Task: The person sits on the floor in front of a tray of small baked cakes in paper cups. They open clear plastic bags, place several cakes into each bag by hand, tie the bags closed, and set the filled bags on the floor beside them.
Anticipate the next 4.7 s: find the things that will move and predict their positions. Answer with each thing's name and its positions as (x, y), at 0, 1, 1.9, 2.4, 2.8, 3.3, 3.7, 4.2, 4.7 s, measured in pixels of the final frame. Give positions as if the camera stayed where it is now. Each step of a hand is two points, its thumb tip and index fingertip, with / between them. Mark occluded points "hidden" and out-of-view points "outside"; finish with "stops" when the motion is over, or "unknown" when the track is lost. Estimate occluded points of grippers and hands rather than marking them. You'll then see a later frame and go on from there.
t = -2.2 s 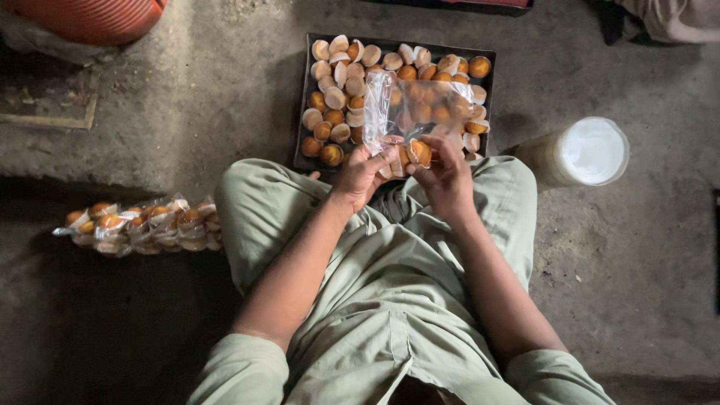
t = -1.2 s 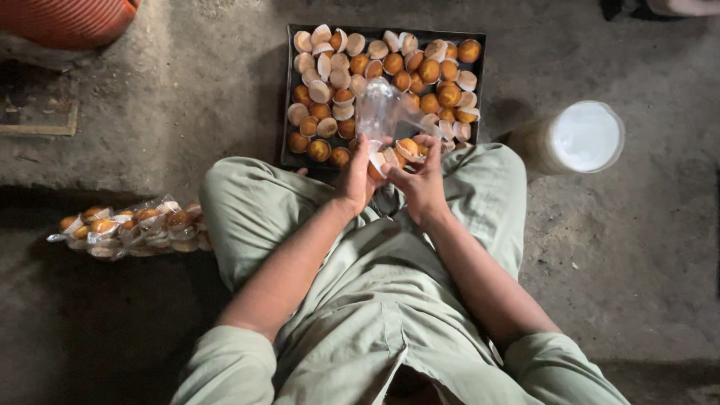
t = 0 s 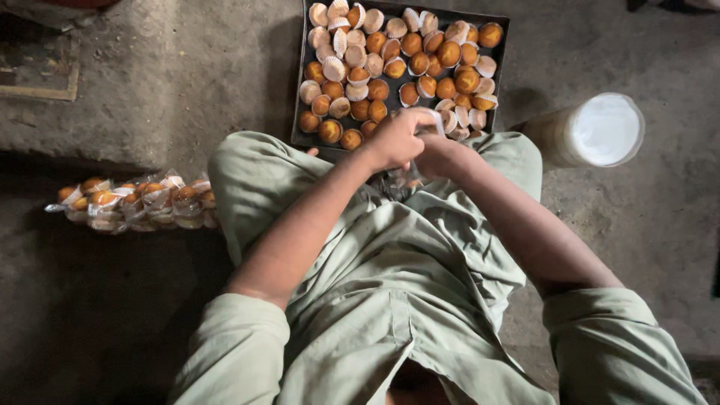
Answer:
clear plastic bag: (405, 163) (394, 116) (369, 87) (369, 94) (374, 94) (380, 92) (375, 92) (374, 105) (389, 135)
handful of small cakes in paper cups: hidden (389, 122) (366, 89) (365, 98) (369, 98) (373, 96) (370, 96) (370, 107) (385, 136)
handful of small cakes in paper cups: (459, 117) hidden (459, 100) (457, 96) (458, 98) (466, 84) (449, 99) (447, 101) (514, 142)
left hand: (418, 141)/(442, 131) (373, 105)/(382, 98) (340, 81)/(351, 69) (344, 84)/(352, 76) (349, 82)/(358, 73) (353, 82)/(361, 75) (350, 81)/(358, 72) (348, 93)/(359, 85) (367, 121)/(377, 111)
right hand: (394, 160)/(387, 149) (445, 100)/(438, 98) (453, 110)/(474, 96) (464, 106)/(485, 81) (456, 104)/(492, 85) (459, 101)/(481, 85) (440, 122)/(452, 100) (435, 110)/(442, 90) (493, 157)/(527, 122)

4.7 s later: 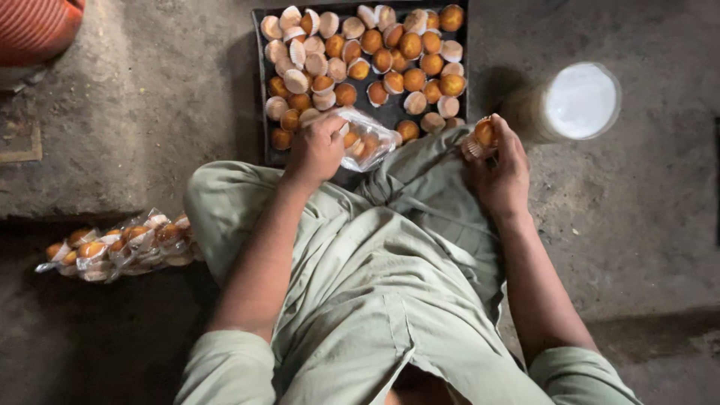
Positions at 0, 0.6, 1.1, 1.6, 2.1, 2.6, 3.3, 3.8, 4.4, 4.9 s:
clear plastic bag: (363, 141) (383, 161) (412, 160) (444, 160) (458, 173) (455, 154) (396, 225) (392, 204) (460, 175) (459, 179)
left hand: (338, 130)/(347, 118) (372, 156)/(395, 134) (406, 148)/(438, 125) (523, 193)/(536, 196) (527, 219)/(529, 220) (495, 208)/(496, 206) (389, 241)/(382, 220) (381, 228)/(394, 230) (489, 213)/(494, 181) (471, 221)/(493, 181)
right hand: (470, 147)/(497, 108) (390, 172)/(380, 162) (417, 160)/(410, 155) (475, 185)/(468, 167) (476, 207)/(489, 168) (492, 239)/(481, 234) (422, 242)/(415, 233) (432, 232)/(422, 202) (487, 205)/(497, 180) (486, 214)/(483, 204)

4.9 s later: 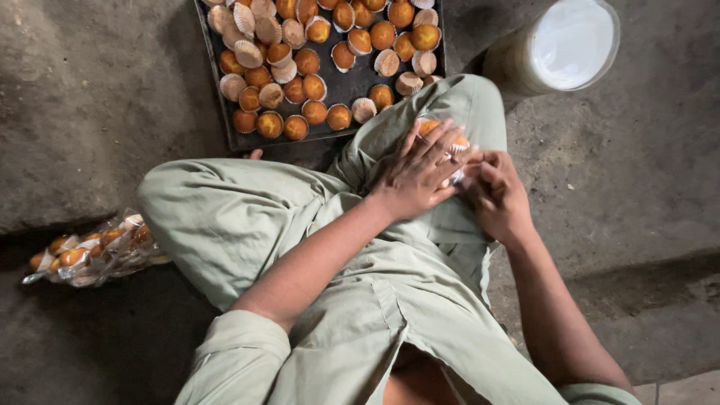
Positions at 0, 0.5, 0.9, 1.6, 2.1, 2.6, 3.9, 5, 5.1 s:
clear plastic bag: (441, 146) (448, 158) (443, 175) (167, 213) (179, 230) (159, 231) stops
cluster of pale cakes in paper cups: (404, 74) (404, 74) (404, 74) (404, 74) (404, 74) (404, 74) (404, 74) (370, 81) (368, 87)
left hand: (456, 191)/(476, 148) (475, 184)/(503, 178) (459, 189)/(468, 182) (109, 219)/(133, 213) (195, 209)/(159, 219) (169, 186)/(126, 180) (356, 179)/(345, 168) (309, 147)/(303, 139) (308, 148)/(302, 139)
right hand: (470, 184)/(466, 174) (490, 207)/(482, 187) (471, 180)/(488, 153) (461, 146)/(467, 146) (461, 142)/(466, 140) (428, 143)/(441, 139) (319, 137)/(310, 116) (365, 72)/(383, 51) (366, 71)/(385, 50)

